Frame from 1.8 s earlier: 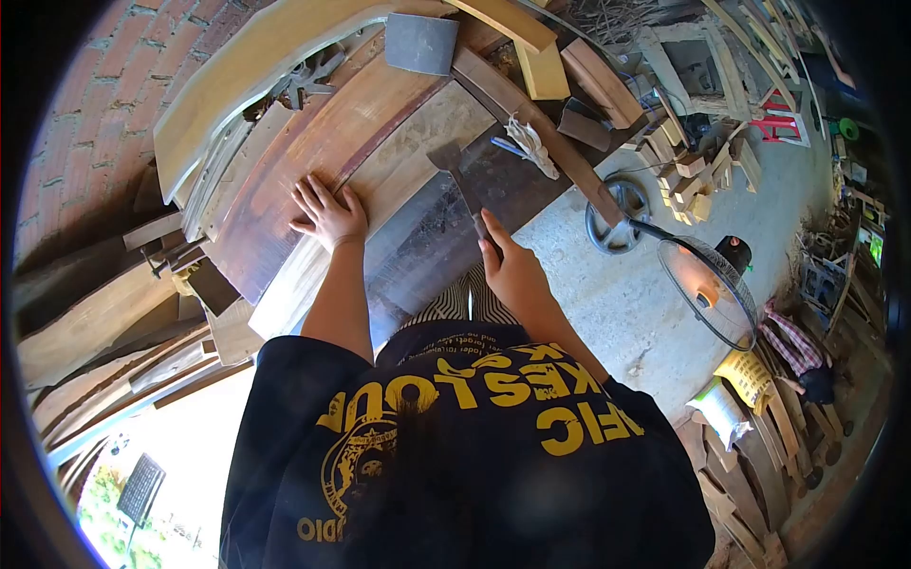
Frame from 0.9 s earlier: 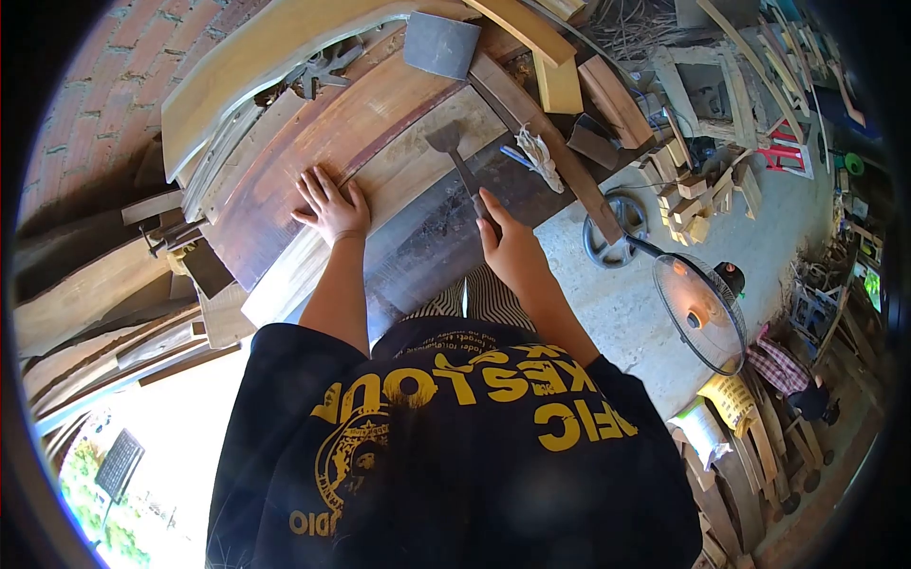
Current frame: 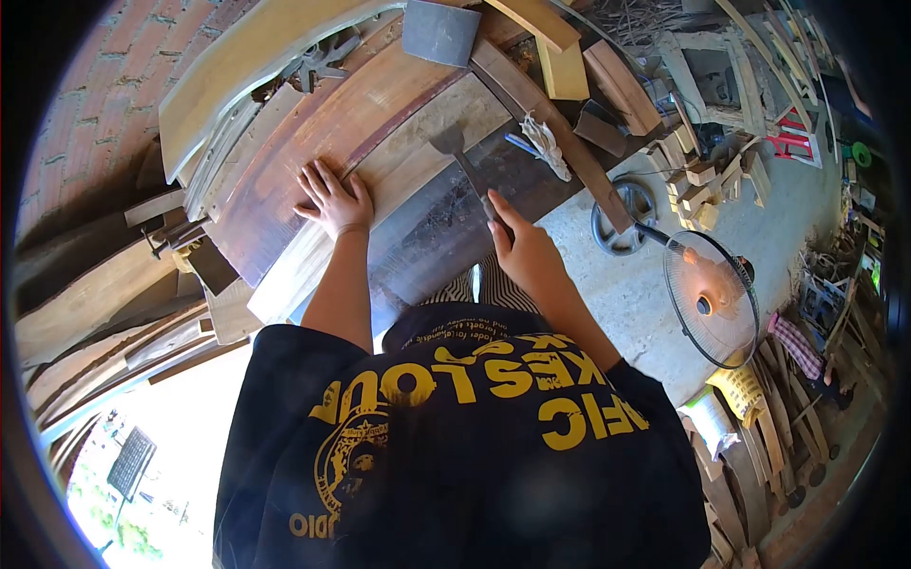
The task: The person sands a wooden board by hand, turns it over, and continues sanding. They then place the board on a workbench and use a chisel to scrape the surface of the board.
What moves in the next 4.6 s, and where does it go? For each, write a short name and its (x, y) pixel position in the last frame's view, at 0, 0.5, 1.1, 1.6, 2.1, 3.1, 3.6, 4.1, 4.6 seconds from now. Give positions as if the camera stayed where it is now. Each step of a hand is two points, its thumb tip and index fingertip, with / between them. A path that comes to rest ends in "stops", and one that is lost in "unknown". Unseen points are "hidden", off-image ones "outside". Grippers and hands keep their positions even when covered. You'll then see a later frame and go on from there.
wide-blade chisel with dark handle: (471, 175) (463, 156) (464, 151) (462, 172) (463, 196) (446, 189) (434, 190) (427, 182) (521, 227)
right hand: (492, 227)/(492, 196) (481, 204)/(484, 173) (481, 197)/(483, 164) (485, 219)/(484, 186) (486, 246)/(483, 212) (468, 231)/(466, 198) (462, 240)/(458, 207) (451, 231)/(450, 199) (538, 274)/(542, 242)

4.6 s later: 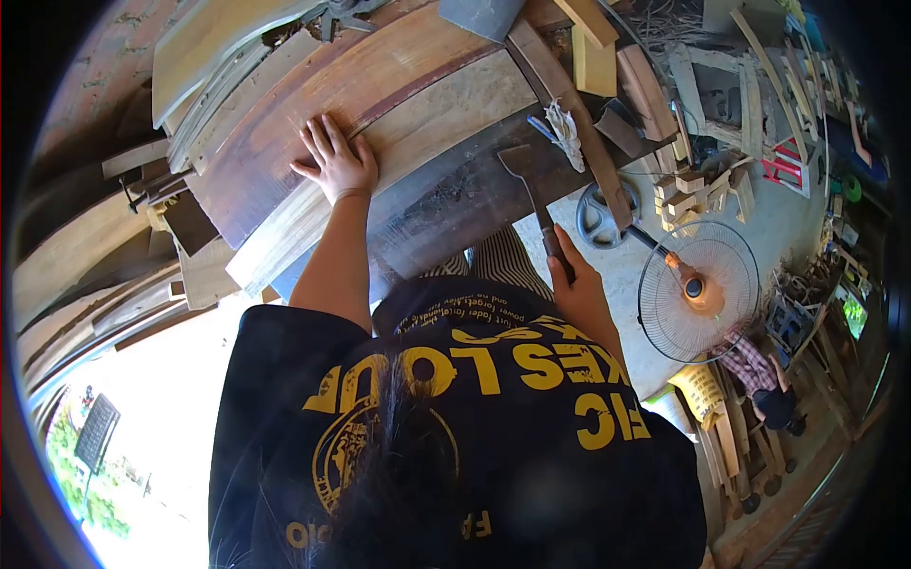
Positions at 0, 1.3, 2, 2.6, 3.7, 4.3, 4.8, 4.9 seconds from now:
wide-blade chisel with dark handle: (541, 212) (572, 304) (575, 299) (568, 282) (503, 179) (504, 175) (525, 230) (525, 241)
left hand: (359, 136)/(322, 115) (472, 144)/(485, 98) (464, 142)/(463, 100) (459, 136)/(449, 107) (358, 135)/(313, 128) unknown
right hand: (553, 260)/(558, 229) (559, 348)/(572, 326) (563, 342)/(576, 320) (560, 328)/(572, 303) (525, 228)/(526, 197) (524, 224)/(527, 194) (532, 275)/(544, 254) (543, 291)/(554, 267)

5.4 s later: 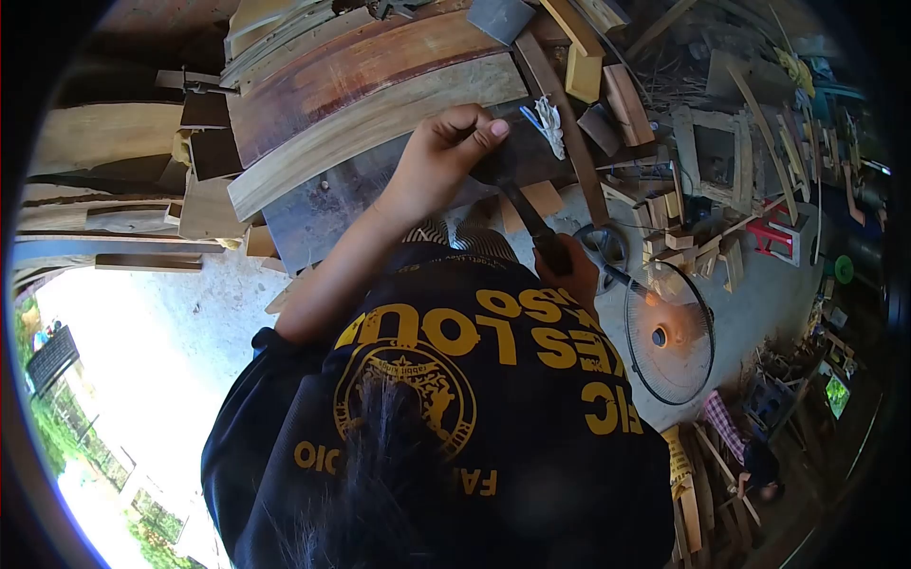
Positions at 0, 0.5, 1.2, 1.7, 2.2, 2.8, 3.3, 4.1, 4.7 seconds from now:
wide-blade chisel with dark handle: (521, 205) (534, 204) (514, 199) (507, 165) (471, 126) (466, 115) (456, 105) (445, 105) (452, 113)
left hand: (503, 127)/(500, 148) (498, 143)/(510, 149) (456, 129)/(481, 125) (389, 140)/(354, 127) (382, 137)/(321, 121) unknown
right hand: (535, 258)/(552, 236) (540, 257)/(557, 238) (527, 254)/(541, 234) (515, 217)/(523, 201) (487, 162)/(489, 139) (481, 150)/(483, 129) (470, 142)/(473, 121) (459, 140)/(463, 120) (467, 148)/(471, 129)

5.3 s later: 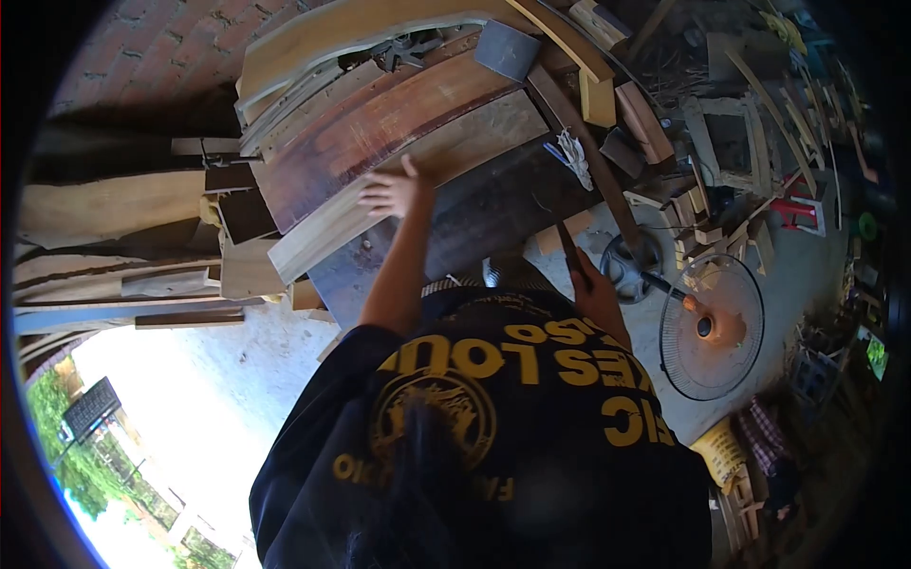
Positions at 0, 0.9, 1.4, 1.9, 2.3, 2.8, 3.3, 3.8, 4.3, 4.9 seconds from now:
wide-blade chisel with dark handle: (562, 233) (592, 286) (604, 259) (617, 293) (615, 293) (612, 293) (606, 279) (610, 252) (586, 242) (582, 241)
left hand: (408, 152)/(366, 172) (529, 165)/(531, 152) (723, 404)/(747, 410) (711, 565)/outside outside outside outside outside (182, 440)/(215, 495) (206, 338)/(206, 381)
right hand: (574, 273)/(578, 247) (587, 327)/(596, 310) (589, 321)/(599, 301) (610, 328)/(619, 312) (610, 327)/(617, 310) (607, 329)/(614, 311) (604, 316)/(615, 295) (617, 293)/(622, 270) (594, 275)/(596, 251) (594, 263)/(590, 239)

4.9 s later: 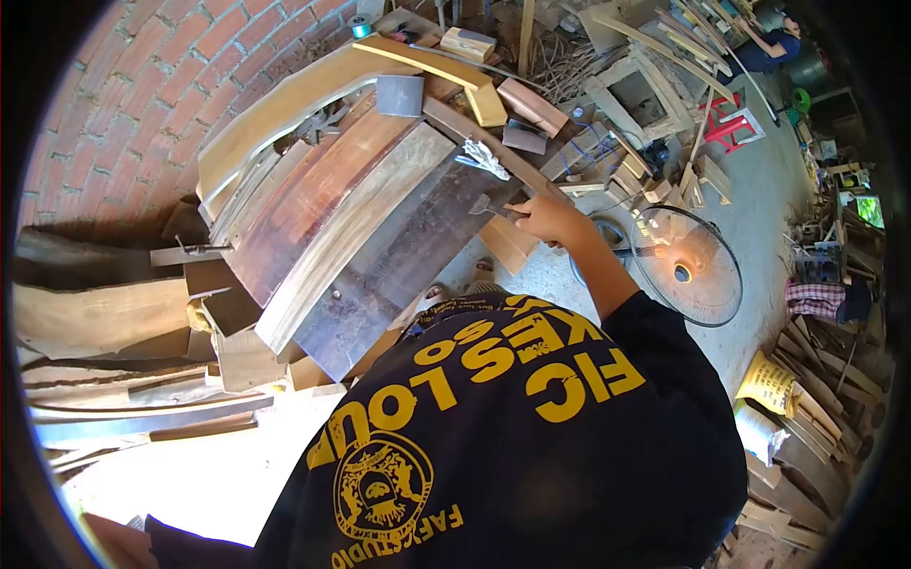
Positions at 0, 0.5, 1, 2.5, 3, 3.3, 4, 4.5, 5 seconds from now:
wide-blade chisel with dark handle: (505, 212) (501, 223) (501, 216) (496, 239) (491, 228) (486, 208) (441, 175) (436, 170) (442, 181)
left hand: (200, 365)/(201, 401) (272, 323)/(259, 349) (318, 304)/(298, 323) (361, 211)/(326, 226) (440, 200)/(448, 174) (392, 199)/(373, 178) unknown
right hand: (522, 224)/(513, 210) (514, 240)/(513, 221) (513, 226)/(510, 207) (507, 279)/(513, 248) (504, 267)/(511, 239) (505, 241)/(510, 218) (461, 200)/(460, 180) (456, 199)/(455, 176) (461, 210)/(462, 193)

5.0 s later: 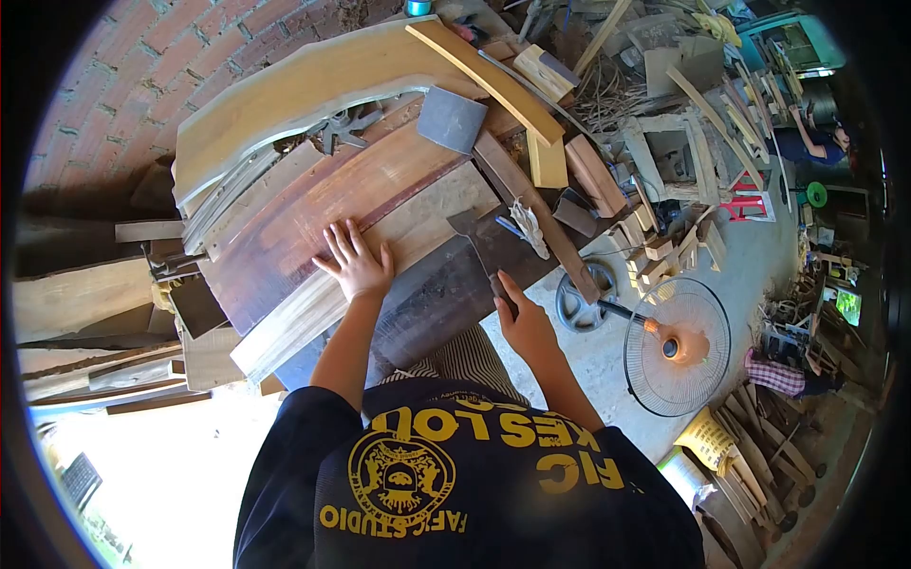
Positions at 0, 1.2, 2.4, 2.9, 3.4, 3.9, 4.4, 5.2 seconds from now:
wide-blade chisel with dark handle: (484, 259) (486, 243) (495, 221) (492, 204) (498, 215) (540, 307) (525, 330) hidden
long pale wooden board: (362, 262) (362, 262) (362, 262) (362, 262) (362, 262) (367, 267) (373, 271) (383, 261)
right hand: (499, 304)/(503, 279) (497, 285)/(503, 257) (512, 257)/(513, 229) (509, 246)/(510, 217) (519, 257)/(519, 229) (547, 351)/(557, 327) (534, 373)/(542, 351) unknown

